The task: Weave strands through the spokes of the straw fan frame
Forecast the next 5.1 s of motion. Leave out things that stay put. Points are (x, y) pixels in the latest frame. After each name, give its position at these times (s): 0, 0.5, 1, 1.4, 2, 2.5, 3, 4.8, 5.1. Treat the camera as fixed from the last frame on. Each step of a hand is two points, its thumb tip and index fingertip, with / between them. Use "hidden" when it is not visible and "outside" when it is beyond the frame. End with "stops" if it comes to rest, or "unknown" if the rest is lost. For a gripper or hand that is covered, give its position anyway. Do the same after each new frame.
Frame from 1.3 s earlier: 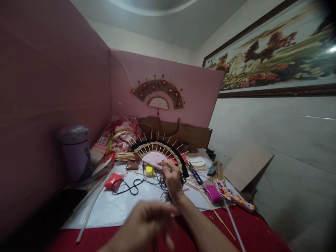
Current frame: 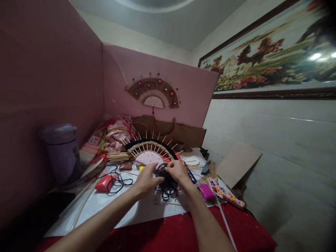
tangled black cord: (167, 183) (123, 160) (129, 177) (134, 176) (111, 181) (107, 180) (107, 181) (102, 179) (102, 179)
left hand: (161, 178)/(160, 165) (122, 155)/(126, 146) (164, 179)/(165, 178) (148, 155)/(149, 157) (112, 137)/(117, 140) (146, 181)/(147, 184) (155, 168)/(151, 171) unknown
right hand: (166, 169)/(167, 171) (172, 160)/(171, 163) (178, 154)/(177, 159) (179, 153)/(177, 158) (169, 158)/(168, 163) (156, 167)/(156, 170) (153, 165)/(151, 165) (175, 161)/(174, 162) (174, 161)/(173, 162)

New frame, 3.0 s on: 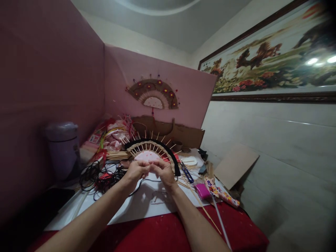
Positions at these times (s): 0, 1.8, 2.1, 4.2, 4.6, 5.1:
straw fan frame with spokes and pink center: (150, 150) (150, 151) (152, 149) (147, 132) (162, 139) (170, 148)
right hand: (152, 164)/(150, 164) (174, 160)/(172, 162) (172, 161)/(171, 162) (167, 156)/(169, 154) (162, 154)/(158, 152) (178, 152)/(175, 150)

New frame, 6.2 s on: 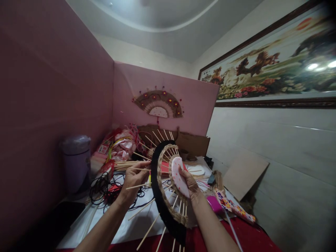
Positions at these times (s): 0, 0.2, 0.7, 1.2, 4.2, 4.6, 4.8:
straw fan frame with spokes and pink center: (169, 181) (169, 180) (173, 175) (177, 172) hidden (189, 161) (191, 159)
left hand: (152, 168)/(152, 163) (154, 168)/(153, 164) (152, 169)/(152, 168) (144, 162)/(142, 167) (153, 178)/(158, 178) (152, 176)/(155, 177) (155, 180)/(156, 183)
right hand: (176, 166)/(174, 169) (178, 165)/(175, 168) (182, 163)/(180, 165) (186, 162)/(184, 164) unknown

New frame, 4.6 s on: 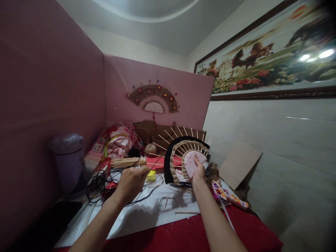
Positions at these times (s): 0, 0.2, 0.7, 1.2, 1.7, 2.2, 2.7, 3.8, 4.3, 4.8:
straw fan frame with spokes and pink center: (185, 155) (187, 154) (189, 154) (191, 155) (193, 155) (191, 155) (190, 154) (183, 153) (180, 150) (181, 149)
tangled black cord: (105, 187) (107, 187) (105, 187) (106, 187) (106, 187) (110, 189) stops
left hand: (148, 171)/(152, 172) (152, 175)/(153, 178) (148, 171)/(155, 169) (152, 174)/(156, 177) (151, 173)/(151, 176) (158, 181)/(160, 186) (163, 178)/(159, 184) (152, 170)/(148, 176) (151, 168)/(146, 174) (150, 167)/(147, 176)

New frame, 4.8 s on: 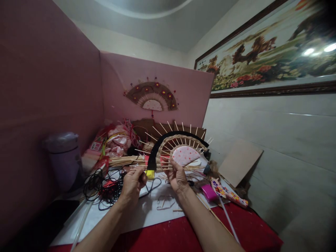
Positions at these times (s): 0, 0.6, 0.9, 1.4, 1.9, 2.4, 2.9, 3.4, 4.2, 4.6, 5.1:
straw fan frame with spokes and pink center: (179, 147) (177, 147) (177, 147) (175, 149) (173, 155) (180, 149) (185, 147) (183, 145) (183, 149) (186, 147) (190, 146)
left hand: (147, 166)/(144, 174) (144, 165)/(142, 172) (144, 164)/(143, 169) (145, 163)/(144, 168) (148, 165)/(150, 169) (152, 171)/(151, 173) (151, 170)/(151, 172) (143, 166)/(144, 166) (144, 163)/(145, 167) (139, 165)/(141, 161) (147, 170)/(150, 169)
right hand: (170, 158)/(168, 156) (170, 158)/(167, 159) (171, 158)/(168, 156) (164, 163)/(161, 162) (159, 168)/(159, 163) (161, 167)/(162, 158) (162, 165)/(163, 158) (161, 167)/(163, 165) (168, 163)/(171, 161) (168, 163)/(172, 161) (166, 162)/(168, 151)

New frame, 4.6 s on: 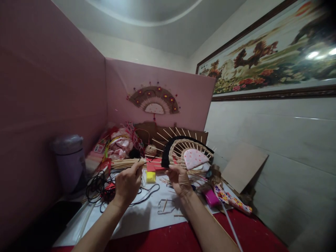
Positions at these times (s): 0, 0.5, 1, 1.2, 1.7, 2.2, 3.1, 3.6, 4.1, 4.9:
straw fan frame with spokes and pink center: (187, 150) (191, 150) (188, 151) (188, 151) (189, 150) (189, 149) (186, 151) (186, 151) (182, 154) (175, 166)
left hand: (141, 167)/(143, 164) (148, 173)/(152, 172) (156, 177)/(160, 179) (151, 170)/(153, 175) (151, 171)/(151, 175) (150, 173)/(148, 176) (148, 170)/(149, 168) (147, 171)/(150, 169) (149, 170)/(151, 168) (151, 180)/(157, 178)
right hand: (170, 166)/(173, 164) (167, 165)/(169, 154) (163, 166)/(162, 161) (163, 166)/(162, 161) (161, 168)/(161, 158) (160, 171)/(159, 163) (158, 170)/(158, 158) (158, 170)/(159, 159) (159, 170)/(160, 164) (154, 172)/(154, 172)

